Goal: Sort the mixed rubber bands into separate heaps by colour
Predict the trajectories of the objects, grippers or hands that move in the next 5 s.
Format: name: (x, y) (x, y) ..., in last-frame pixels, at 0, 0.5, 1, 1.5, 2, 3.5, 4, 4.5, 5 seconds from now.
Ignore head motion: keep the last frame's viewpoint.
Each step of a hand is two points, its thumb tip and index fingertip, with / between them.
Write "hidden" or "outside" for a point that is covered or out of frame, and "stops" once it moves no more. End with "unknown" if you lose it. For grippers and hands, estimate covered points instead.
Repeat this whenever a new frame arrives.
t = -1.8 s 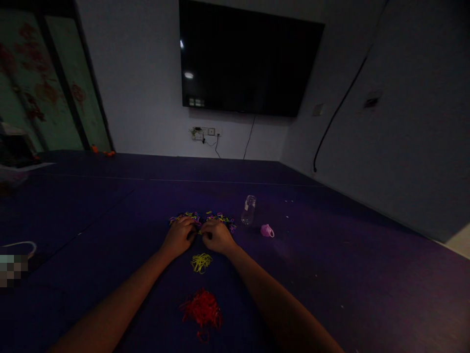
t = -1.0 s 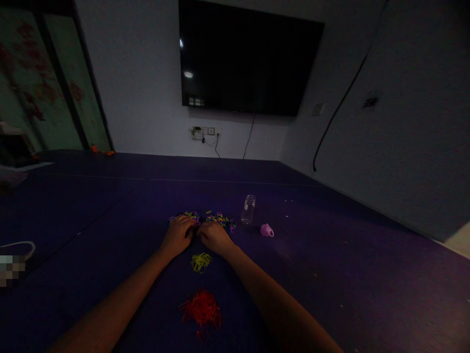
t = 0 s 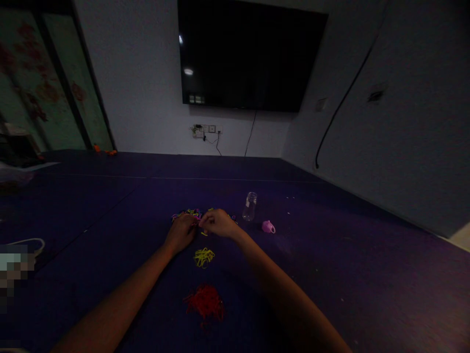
left hand: (194, 227)/(200, 227) (202, 233)/(207, 232) (202, 233)/(203, 236) (202, 233)/(205, 236) (202, 233)/(201, 239) (200, 226)/(200, 229) stops
right hand: (202, 227)/(198, 229) (228, 218)/(222, 216) (224, 219)/(218, 215) (226, 221)/(219, 221) (227, 218)/(219, 214) (220, 223)/(213, 221) (221, 218)/(210, 218) (216, 224)/(204, 223) (214, 223)/(202, 222)

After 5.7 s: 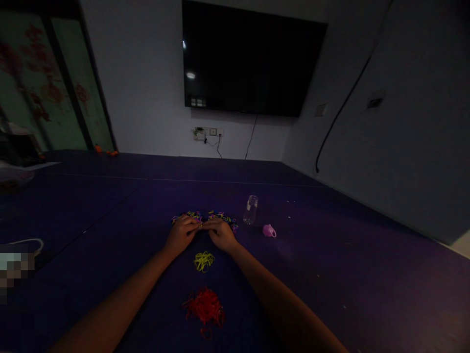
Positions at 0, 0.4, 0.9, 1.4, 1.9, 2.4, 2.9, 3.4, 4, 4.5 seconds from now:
yellow rubber band: (201, 227) (201, 227) (205, 237) (203, 257) hidden hidden hidden hidden hidden hidden
left hand: (198, 228)/(204, 228) (198, 229)/(201, 232) (204, 237)/(202, 241) (203, 259)/(201, 261) (208, 246)/(205, 248) (200, 227)/(196, 236) stops
right hand: (211, 231)/(196, 232) (210, 232)/(197, 234) (222, 221)/(212, 219) (236, 215)/(228, 214) (229, 218)/(224, 219) (223, 232)/(223, 227) (224, 226)/(223, 225) (223, 225)/(221, 224) (221, 225)/(222, 227) (222, 222)/(223, 222)

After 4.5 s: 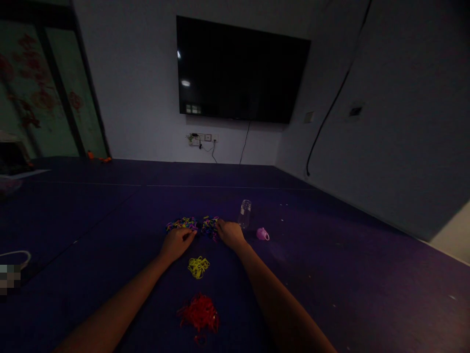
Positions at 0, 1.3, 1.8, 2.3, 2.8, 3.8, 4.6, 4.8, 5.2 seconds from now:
yellow rubber band: hidden hidden hidden hidden hidden hidden (198, 235) (199, 243) (195, 255)
left hand: (196, 232)/(193, 242) (196, 232)/(193, 242) (196, 232)/(192, 243) (196, 232)/(192, 242) (196, 232)/(192, 242) (196, 233)/(198, 232) (196, 236)/(198, 239) (193, 231)/(197, 233) (193, 229)/(197, 230)
right hand: (217, 226)/(218, 227) (215, 228)/(218, 231) (216, 227)/(218, 227) (218, 222)/(219, 223) (218, 229)/(218, 231) (211, 228)/(212, 224) (201, 236)/(200, 234) (198, 246)/(198, 243) (194, 253)/(198, 257)

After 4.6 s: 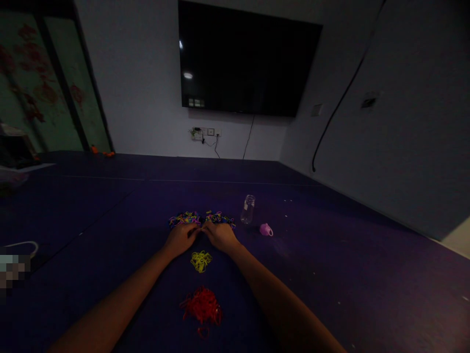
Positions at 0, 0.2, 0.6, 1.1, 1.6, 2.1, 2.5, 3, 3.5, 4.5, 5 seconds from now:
yellow rubber band: (201, 229) (202, 238) (198, 250) hidden hidden hidden hidden hidden hidden hidden hidden
right hand: (204, 231)/(203, 229) (201, 240)/(200, 238) (197, 248)/(201, 251) (229, 216)/(227, 218) (224, 218)/(219, 215) (228, 217)/(221, 208) (225, 221)/(219, 218) (225, 221)/(220, 221) (226, 222)/(220, 221) (209, 231)/(197, 232) (230, 222)/(225, 221)

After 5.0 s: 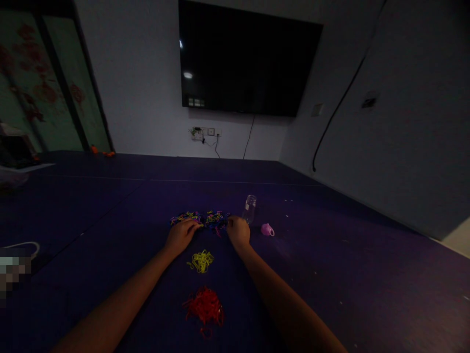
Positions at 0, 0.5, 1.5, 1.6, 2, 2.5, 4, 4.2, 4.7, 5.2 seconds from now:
yellow rubber band: (201, 225) (199, 224) (200, 227) (201, 227) (200, 227) (195, 257) hidden hidden hidden hidden
left hand: (199, 225)/(201, 231) (197, 223)/(198, 231) (201, 229)/(203, 231) (200, 229)/(202, 231) (198, 227)/(200, 231) (192, 219)/(196, 228) (201, 229)/(206, 230) (202, 230)/(206, 231) (201, 229)/(204, 231) (203, 235)/(212, 230)
right hand: (232, 223)/(227, 221) (231, 224)/(224, 222) (204, 229)/(196, 231) (204, 230)/(195, 230) (201, 229)/(197, 230) (198, 249)/(196, 252) (210, 223)/(206, 226) (210, 224)/(207, 226) (213, 218)/(206, 221) (210, 223)/(206, 225)

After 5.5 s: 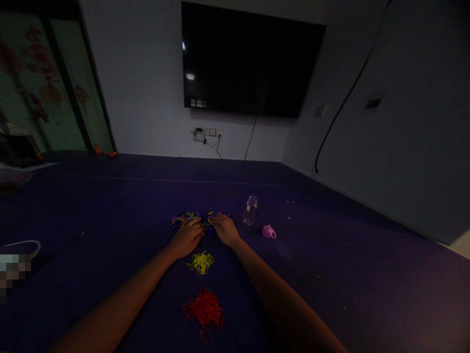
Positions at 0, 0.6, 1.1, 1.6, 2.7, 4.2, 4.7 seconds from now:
left hand: (203, 235)/(211, 231) (203, 234)/(210, 232) (198, 228)/(204, 218) (199, 227)/(202, 229) (195, 225)/(200, 226) (195, 222)/(198, 224) (200, 226)/(201, 231)
right hand: (213, 222)/(207, 226) (210, 225)/(205, 228) (210, 220)/(204, 226) (209, 223)/(200, 226) (209, 223)/(203, 227) (201, 233)/(195, 236) (211, 224)/(206, 229)

